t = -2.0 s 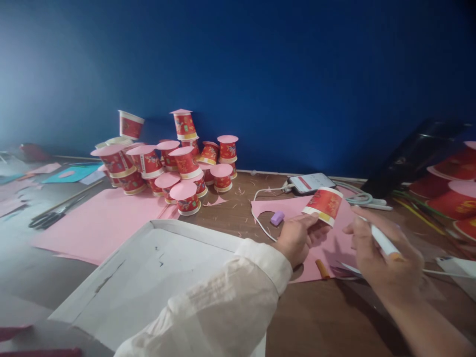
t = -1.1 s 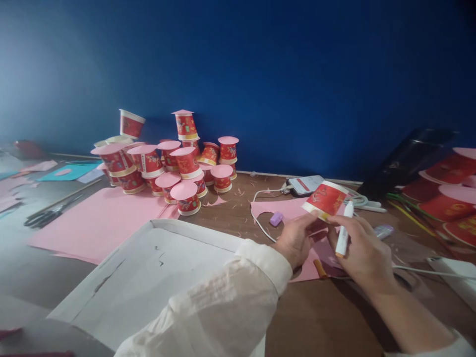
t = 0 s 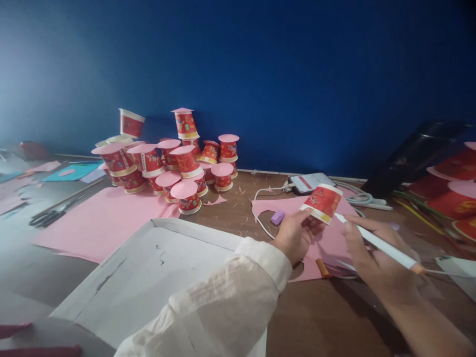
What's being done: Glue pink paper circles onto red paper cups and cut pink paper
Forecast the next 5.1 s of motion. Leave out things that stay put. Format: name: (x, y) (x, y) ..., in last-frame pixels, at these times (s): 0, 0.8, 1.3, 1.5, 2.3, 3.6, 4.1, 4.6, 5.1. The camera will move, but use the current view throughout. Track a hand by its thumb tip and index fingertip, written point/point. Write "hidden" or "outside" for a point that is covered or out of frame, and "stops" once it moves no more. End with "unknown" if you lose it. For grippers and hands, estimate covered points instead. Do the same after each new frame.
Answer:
white glue pen with orange end: (380, 244) (372, 239) (374, 237) (372, 239) (373, 237) (373, 235) (372, 235) (370, 239) (370, 241)
right hand: (346, 223)/(344, 218) (340, 224)/(339, 219) (341, 223)/(338, 218) (338, 224)/(336, 218) (340, 224)/(337, 219) (340, 223)/(336, 220) (341, 223)/(336, 220) (340, 225)/(336, 222) (337, 226)/(332, 222)

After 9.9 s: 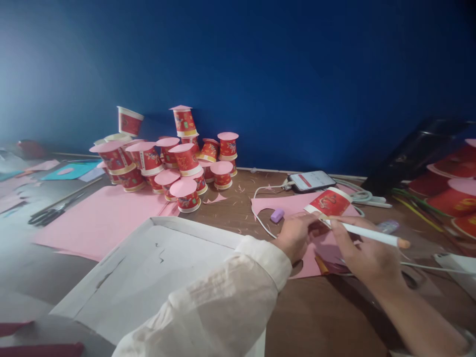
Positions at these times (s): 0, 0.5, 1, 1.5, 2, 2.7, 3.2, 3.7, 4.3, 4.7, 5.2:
white glue pen with orange end: (368, 232) (370, 233) (388, 236) (376, 233) (372, 233) (375, 232) stops
right hand: (333, 221)/(330, 220) (334, 221)/(330, 220) (346, 220)/(350, 219) (339, 219)/(342, 221) (336, 218)/(341, 222) (338, 218)/(341, 224) (341, 217)/(343, 218) stops

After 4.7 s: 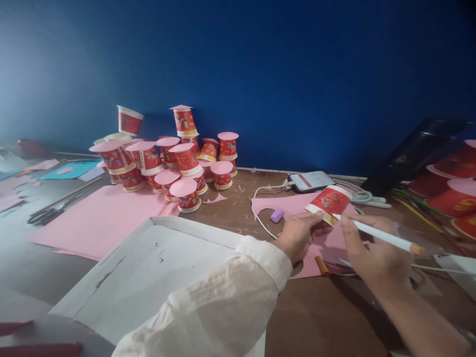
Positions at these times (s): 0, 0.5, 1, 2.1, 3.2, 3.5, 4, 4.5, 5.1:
white glue pen with orange end: (378, 233) (378, 234) (371, 237) (372, 236) (371, 233) (375, 232) (372, 234) (369, 239) (376, 233)

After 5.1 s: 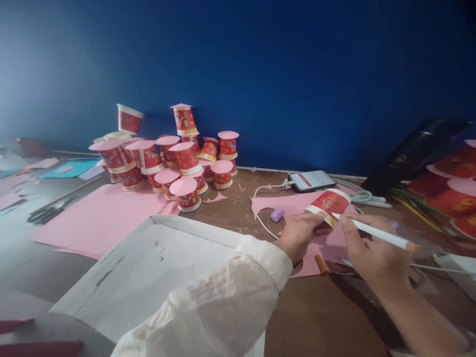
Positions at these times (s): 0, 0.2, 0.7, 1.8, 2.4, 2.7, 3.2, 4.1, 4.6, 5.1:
white glue pen with orange end: (376, 232) (367, 234) (378, 232) (374, 231) (383, 234) (374, 232) (369, 232) (374, 233) (390, 235) (383, 234)
left hand: (328, 208)/(326, 216) (326, 208)/(326, 215) (321, 209)/(325, 211) (322, 210)/(326, 214) (320, 210)/(327, 212) (321, 210)/(327, 213) (325, 209)/(326, 215) (324, 209)/(327, 215) (318, 209)/(325, 211) (319, 209)/(326, 210)
right hand: (338, 218)/(339, 218) (333, 220)/(334, 218) (341, 218)/(343, 216) (342, 218)/(342, 218) (345, 218)/(347, 216) (341, 218)/(343, 217) (336, 219)/(337, 219) (336, 220)/(337, 219) (351, 218)/(349, 218) (345, 218)/(347, 217)

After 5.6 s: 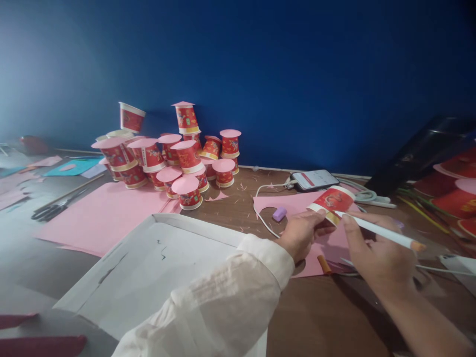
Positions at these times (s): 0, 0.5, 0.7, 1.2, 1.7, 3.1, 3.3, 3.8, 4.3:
white glue pen with orange end: (380, 230) (376, 230) (379, 228) (374, 229) (372, 229) (393, 231) (379, 230) (380, 227) (372, 229)
right hand: (344, 217)/(346, 215) (337, 217)/(341, 218) (339, 217)/(344, 216) (338, 218)/(340, 217) (338, 218)/(339, 217) (356, 217)/(354, 214) (344, 217)/(342, 215) (344, 217)/(343, 217) (338, 220)/(336, 219)

